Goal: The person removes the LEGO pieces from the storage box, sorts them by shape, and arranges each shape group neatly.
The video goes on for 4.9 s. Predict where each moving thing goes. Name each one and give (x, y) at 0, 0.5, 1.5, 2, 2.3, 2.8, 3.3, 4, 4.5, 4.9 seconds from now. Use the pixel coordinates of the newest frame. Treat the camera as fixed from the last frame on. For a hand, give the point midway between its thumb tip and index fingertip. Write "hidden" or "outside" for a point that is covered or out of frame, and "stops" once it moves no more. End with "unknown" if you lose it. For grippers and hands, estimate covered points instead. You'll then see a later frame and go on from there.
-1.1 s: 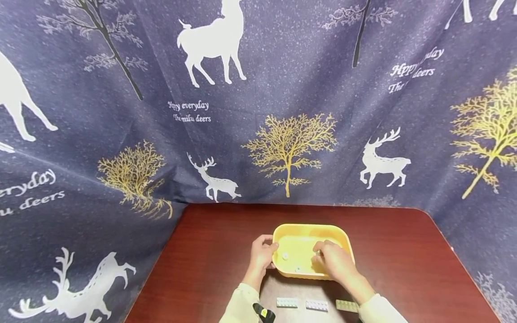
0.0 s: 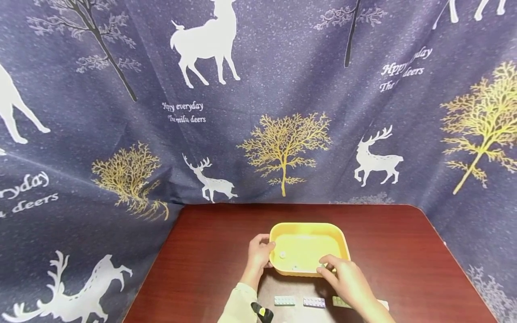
small green LEGO piece: (324, 266) (323, 281) (324, 317) hidden hidden hidden hidden (324, 319) hidden hidden
right hand: (317, 269) (320, 285) outside unknown

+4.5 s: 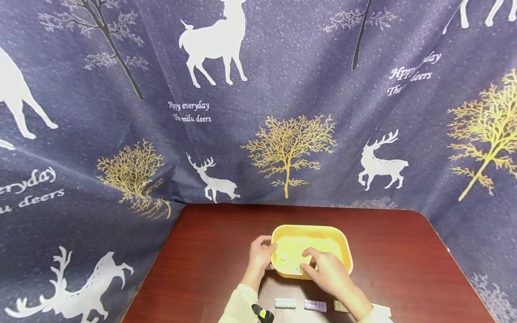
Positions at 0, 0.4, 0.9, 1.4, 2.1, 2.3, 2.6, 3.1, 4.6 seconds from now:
small pale green LEGO piece: (296, 269) hidden hidden hidden hidden hidden (306, 249) (309, 247) (331, 265)
right hand: (301, 263) (296, 263) (296, 265) (295, 269) (300, 267) (302, 264) (304, 255) (304, 250) (326, 267)

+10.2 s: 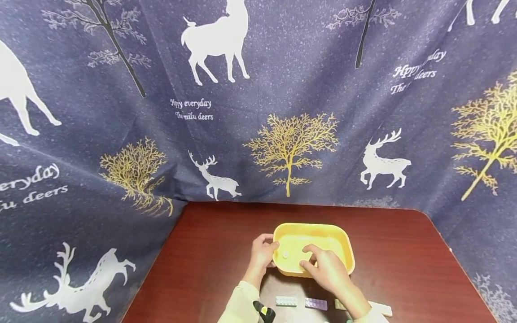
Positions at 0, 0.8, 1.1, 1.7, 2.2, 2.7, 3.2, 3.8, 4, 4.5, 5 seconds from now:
small round pale LEGO piece: (285, 255) (285, 255) (285, 255) (287, 253) (288, 252) (290, 249) (296, 249) (307, 254) (311, 256) (322, 260) (334, 267)
right hand: (301, 259) (292, 255) (288, 254) (284, 255) (285, 255) (288, 253) (293, 253) (304, 257) (308, 258) (318, 263) (329, 268)

